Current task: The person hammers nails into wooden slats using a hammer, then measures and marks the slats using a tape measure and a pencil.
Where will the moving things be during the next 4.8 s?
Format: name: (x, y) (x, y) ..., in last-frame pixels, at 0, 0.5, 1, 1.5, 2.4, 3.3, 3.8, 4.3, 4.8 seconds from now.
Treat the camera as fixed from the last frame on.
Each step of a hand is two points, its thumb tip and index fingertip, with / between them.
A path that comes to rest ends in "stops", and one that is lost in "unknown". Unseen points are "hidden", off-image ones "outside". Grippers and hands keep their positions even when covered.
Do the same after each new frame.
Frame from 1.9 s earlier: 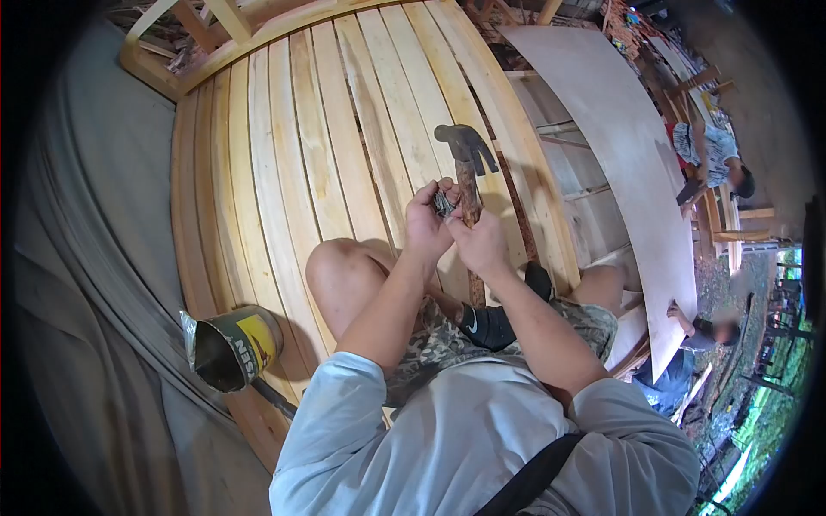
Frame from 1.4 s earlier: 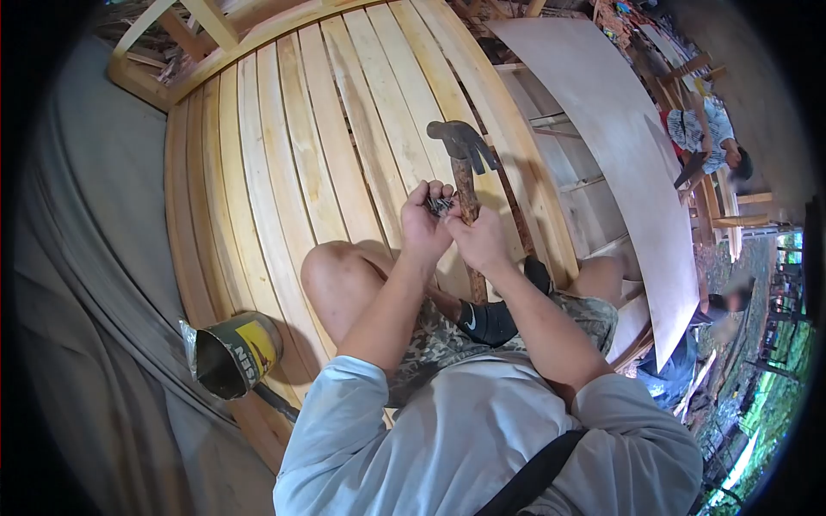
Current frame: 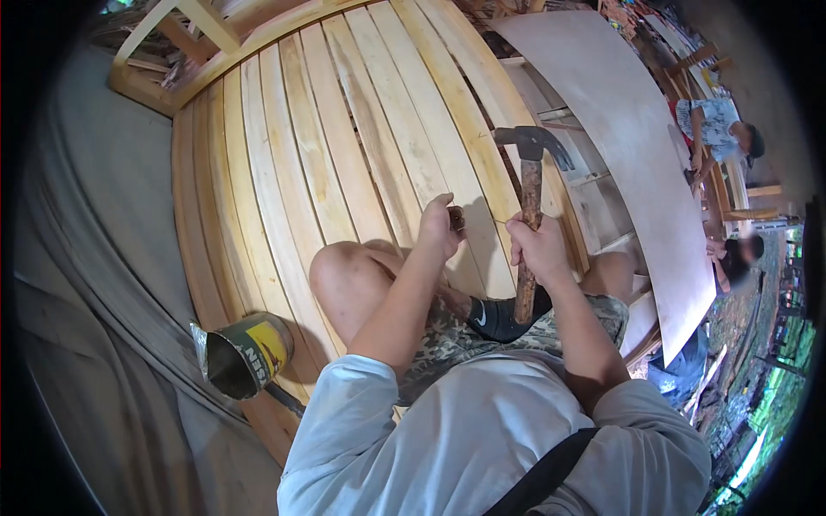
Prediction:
claw hammer with wooden handle: (530, 200) (555, 233) (537, 247) (533, 242) (533, 237) (514, 200) (484, 152) (481, 168) (484, 165)
single small nail: (501, 222) (531, 250) (519, 259) (515, 260) (435, 144) (446, 144) (453, 140) (446, 144) hidden
left hand: (448, 195)/(455, 205) (453, 202)/(459, 204) (477, 220)/(471, 231) (501, 248)/(484, 249) (439, 144)/(438, 146) (443, 147)/(441, 145) (446, 145)/(447, 141) (446, 145)/(447, 142) (420, 164)/(403, 178)
right hand: (511, 222)/(509, 231) (538, 251)/(539, 258) (524, 256)/(528, 266) (519, 257)/(525, 268) (523, 251)/(523, 255) (509, 246)/(512, 248) (497, 181)/(508, 190) (490, 191)/(502, 199) (481, 187)/(487, 202)

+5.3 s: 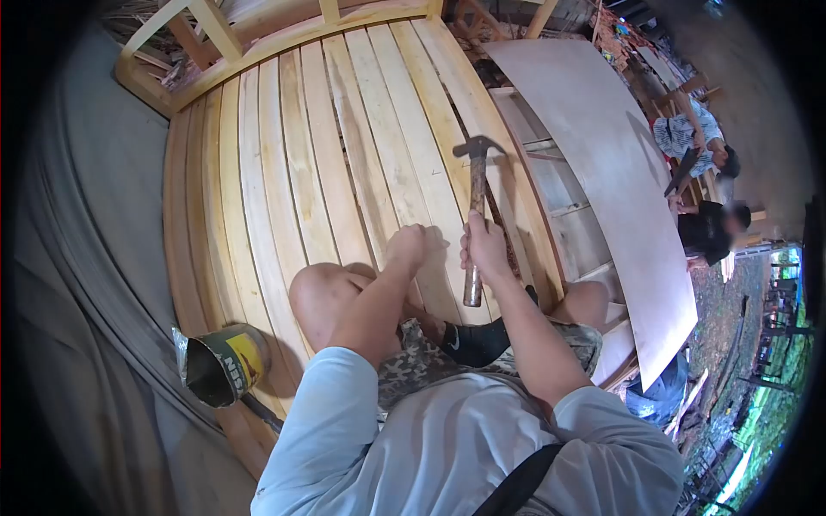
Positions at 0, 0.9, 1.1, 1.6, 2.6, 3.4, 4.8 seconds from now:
claw hammer with wooden handle: (478, 200) (505, 232) (506, 238) (512, 239) (490, 213) (499, 251) (433, 193)
bunch of small nails: hidden (466, 244) (472, 256) (459, 246) (441, 232) hidden hidden
single small nail: hidden hidden hidden (476, 260) (474, 239) (485, 273) (409, 179)
left hand: (445, 244)/(421, 241) (459, 224)/(465, 233) (462, 236)/(474, 243) (433, 234)/(440, 255) (447, 218)/(445, 227) (483, 287)/(478, 273) (400, 182)/(400, 178)
right hand: (472, 211)/(465, 232) (478, 255)/(480, 256) (477, 268)/(483, 264) (489, 266)/(491, 272) (480, 234)/(486, 238) (489, 273)/(493, 278) (444, 223)/(454, 234)

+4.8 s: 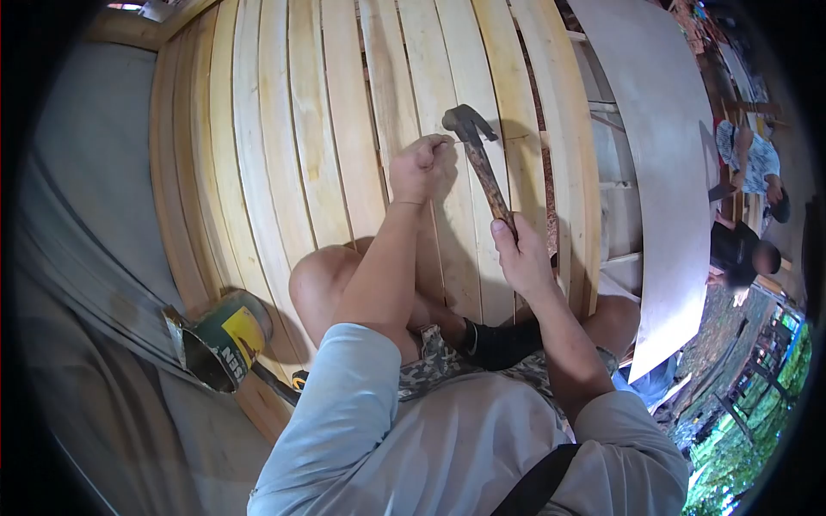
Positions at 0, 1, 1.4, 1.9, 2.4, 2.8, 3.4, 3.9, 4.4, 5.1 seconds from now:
claw hammer with wooden handle: (485, 178) (483, 189) (486, 192) (511, 252) (465, 337) (523, 297) (542, 179) (485, 199) (447, 177) (450, 192)
bunch of small nails: hidden hidden hidden (434, 196) (414, 324) hidden hidden hidden hidden hidden
single small nail: hidden hidden hidden hidden hidden (471, 302) (401, 149) (402, 149) (403, 152) (392, 159)
left hand: (442, 145)/(442, 139) (444, 152)/(443, 147) (443, 151)/(440, 146) (426, 175)/(434, 171) (400, 310)/(416, 295) (460, 303)/(444, 304) (392, 152)/(390, 147) (397, 151)/(395, 148) (399, 153)/(398, 149) (392, 158)/(384, 162)
right hand: (494, 227)/(501, 236) (493, 218)/(503, 233) (491, 223)/(504, 234) (483, 276)/(492, 268) (428, 342)/(430, 340) (477, 304)/(478, 304) (522, 238)/(522, 223) (486, 238)/(496, 242) (460, 215)/(478, 223) (461, 234)/(473, 236)

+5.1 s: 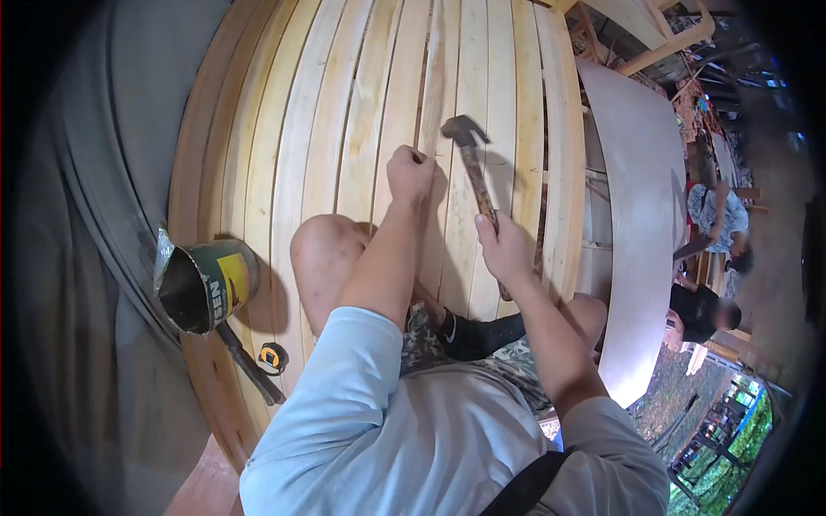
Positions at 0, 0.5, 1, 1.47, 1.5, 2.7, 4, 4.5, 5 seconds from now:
claw hammer with wooden handle: (478, 187) (520, 248) (525, 249) (505, 225) (504, 223) (445, 167) (431, 179) (449, 218) (491, 246)
bunch of small nails: hidden (478, 239) (452, 239) hidden hidden hidden hidden hidden hidden
single small nail: hidden hidden (493, 237) (481, 223) (473, 214) (396, 145) hidden hidden hidden
left hand: (427, 156)/(419, 159) (479, 226)/(493, 216) (453, 218)/(465, 217) (470, 213)/(461, 211) (466, 209)/(459, 206) (391, 147)/(390, 146) (390, 199)/(395, 199) (398, 207)/(411, 209) (418, 220)/(428, 204)
right hand: (480, 221)/(485, 228) (489, 247)/(493, 238) (496, 250)/(492, 257) (487, 231)/(491, 226) (486, 228)/(491, 222) (449, 193)/(461, 199) (429, 195)/(442, 197) (440, 211)/(440, 231) (463, 245)/(470, 244)

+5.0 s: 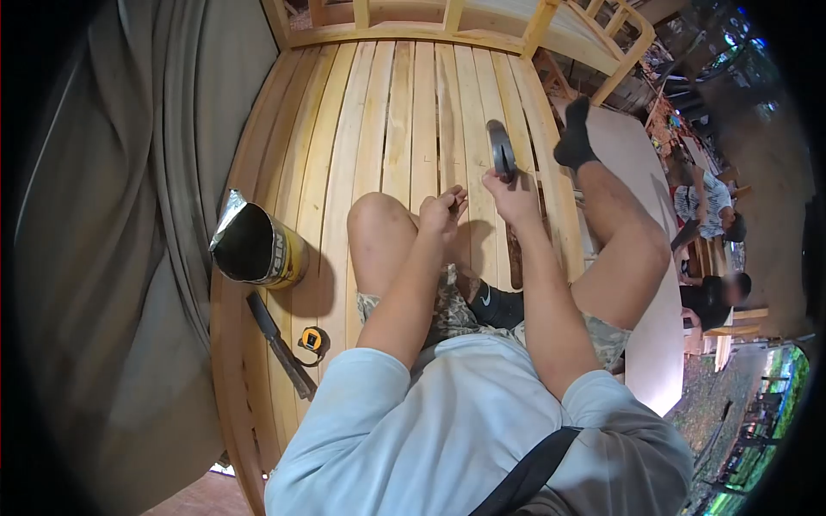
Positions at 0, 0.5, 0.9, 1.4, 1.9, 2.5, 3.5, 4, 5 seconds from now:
claw hammer with wooden handle: (506, 174) (469, 185) (458, 181) (464, 182) (466, 187) (461, 179) (433, 172) (432, 177) (434, 170)
bunch of small nails: hidden hidden (412, 192) hidden hidden hidden hidden hidden (385, 171)
single small nail: hidden hidden (426, 176) (441, 176) (446, 175) (399, 158) (399, 159) (396, 161) hidden
left hand: (450, 192)/(455, 187) (433, 177)/(432, 179) (406, 178)/(407, 187) (434, 168)/(422, 181) (443, 171)/(434, 176) (394, 156)/(394, 156) (397, 158)/(398, 160) (396, 161)/(397, 164) (381, 160)/(388, 155)
right hand: (488, 173)/(492, 179) (442, 183)/(446, 189) (436, 177)/(437, 183) (443, 172)/(443, 177) (449, 179)/(454, 184) (458, 187)/(454, 184) (429, 176)/(438, 182) (431, 181)/(440, 184) (423, 176)/(430, 180)

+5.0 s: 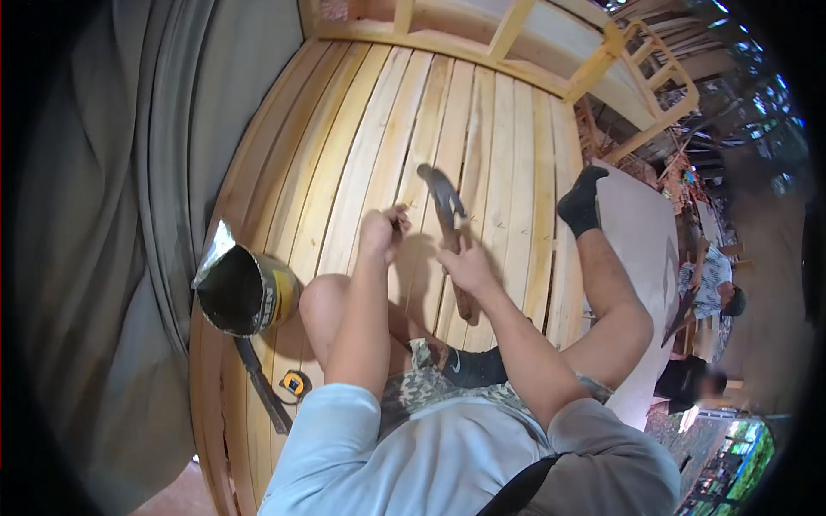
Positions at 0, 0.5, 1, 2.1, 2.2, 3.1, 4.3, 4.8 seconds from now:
claw hammer with wooden handle: (450, 232) (448, 240) (467, 292) (467, 292) (467, 292) (467, 292) (460, 287) (450, 239)
bunch of small nails: (396, 224) (374, 225) (350, 226) (359, 222) (362, 224) hidden hidden hidden
single small nail: hidden hidden hidden hidden hidden (451, 230) (378, 191) (380, 195)
left hand: (395, 211)/(404, 207) (408, 229)/(412, 224) (341, 215)/(347, 206) (355, 211)/(359, 202) (360, 211)/(365, 202) (431, 221)/(442, 211) (379, 188)/(377, 190) (377, 194)/(377, 193)
right hand: (440, 248)/(446, 250) (441, 245)/(446, 244) (396, 327)/(378, 317) (375, 464)/(349, 493) (364, 409)/(336, 408) (452, 229)/(452, 233) (467, 280)/(475, 274) (454, 251)/(456, 248)

